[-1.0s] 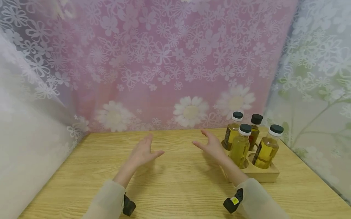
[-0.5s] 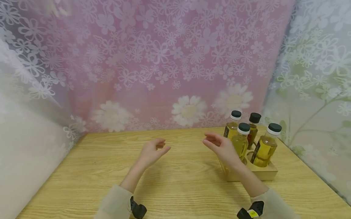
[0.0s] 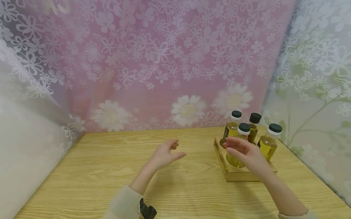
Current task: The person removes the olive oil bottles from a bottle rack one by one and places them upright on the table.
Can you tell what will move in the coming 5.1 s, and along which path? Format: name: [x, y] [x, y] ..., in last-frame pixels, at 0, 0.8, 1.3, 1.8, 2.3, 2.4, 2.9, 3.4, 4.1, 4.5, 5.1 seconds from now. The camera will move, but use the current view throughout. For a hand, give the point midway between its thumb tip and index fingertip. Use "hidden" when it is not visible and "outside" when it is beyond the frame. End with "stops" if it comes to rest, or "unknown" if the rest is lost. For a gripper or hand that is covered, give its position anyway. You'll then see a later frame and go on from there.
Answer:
wooden bottle rack: [246, 165] [246, 165] [246, 165] [246, 165] [246, 165] [246, 165] [246, 165] [241, 166] [226, 168] [216, 169] [202, 168]
pale yellow oil bottle with white collar: [239, 147] [239, 147] [239, 147] [239, 147] [239, 147] [239, 147] [238, 149] [232, 150] [216, 151] [205, 151] [189, 151]
yellow oil bottle with white collar: [231, 130] [231, 130] [231, 130] [231, 130] [231, 130] [231, 130] [231, 131] [226, 132] [211, 133] [201, 133] [186, 132]
golden oil bottle with white collar: [267, 147] [267, 147] [267, 147] [267, 147] [267, 147] [267, 147] [265, 148] [260, 150] [244, 151] [233, 151] [216, 150]
dark oil bottle with red label: [253, 131] [253, 131] [253, 131] [253, 131] [253, 131] [253, 131] [252, 132] [247, 133] [231, 135] [221, 135] [206, 135]
left hand: [186, 146] [211, 150] [224, 151] [231, 156] [232, 158] [232, 158] [232, 159] [227, 161] [211, 163] [201, 164] [186, 163]
right hand: [229, 144] [280, 146] [281, 150] [268, 157] [265, 158] [266, 158] [266, 159] [262, 160] [246, 162] [236, 162] [220, 161]

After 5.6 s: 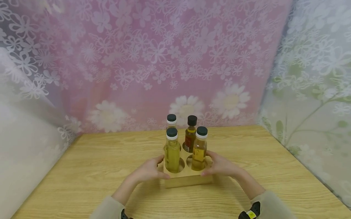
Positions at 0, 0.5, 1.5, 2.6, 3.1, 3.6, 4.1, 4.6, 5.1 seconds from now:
pale yellow oil bottle with white collar: [172, 152] [169, 151] [169, 152] [169, 151] [169, 149] [156, 137] [128, 137] [112, 136] [105, 138]
left hand: [172, 164] [169, 163] [171, 144] [175, 147] [173, 142] [160, 130] [131, 130] [116, 128] [108, 129]

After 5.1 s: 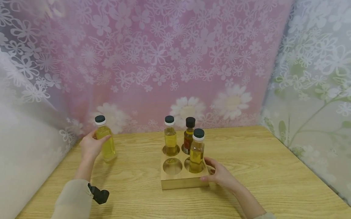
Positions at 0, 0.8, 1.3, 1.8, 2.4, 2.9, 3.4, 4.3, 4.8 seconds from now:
yellow oil bottle with white collar: [170, 136] [170, 136] [170, 136] [170, 136] [170, 136] [170, 136] [173, 137] [171, 133] [162, 128]
left hand: [108, 131] [110, 135] [105, 135] [129, 132] [160, 133] [171, 134] [176, 134] [175, 128] [166, 122]

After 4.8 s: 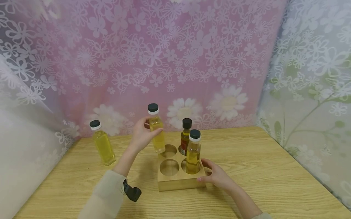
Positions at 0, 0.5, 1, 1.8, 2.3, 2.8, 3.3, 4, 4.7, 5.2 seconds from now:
yellow oil bottle with white collar: [157, 129] [142, 129] [133, 135] [130, 140] stops
left hand: [163, 123] [148, 125] [138, 130] [133, 133] [132, 134] [130, 138] [151, 142] [189, 150] [198, 151] [199, 151]

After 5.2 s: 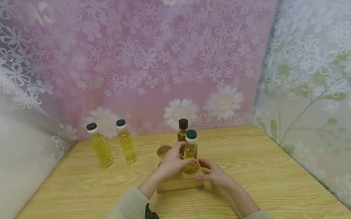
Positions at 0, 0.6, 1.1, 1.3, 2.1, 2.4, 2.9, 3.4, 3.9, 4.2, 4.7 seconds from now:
golden oil bottle with white collar: [190, 153] [190, 152] [185, 147] [179, 143] [151, 140] [140, 141] [119, 148] [105, 156] [93, 161] [90, 162] [88, 163]
left hand: [195, 150] [195, 149] [190, 142] [184, 138] [155, 135] [145, 137] [122, 142] [109, 149] [97, 154] [94, 155] [92, 156]

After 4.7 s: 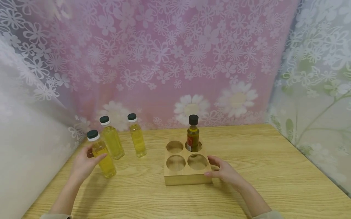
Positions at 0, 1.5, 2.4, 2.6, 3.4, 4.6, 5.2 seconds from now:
dark oil bottle with red label: [193, 134] [193, 134] [193, 134] [193, 134] [194, 134] [190, 132] [185, 125]
left hand: [105, 148] [155, 144] [186, 133] [190, 133] [198, 131] [196, 127] [191, 122]

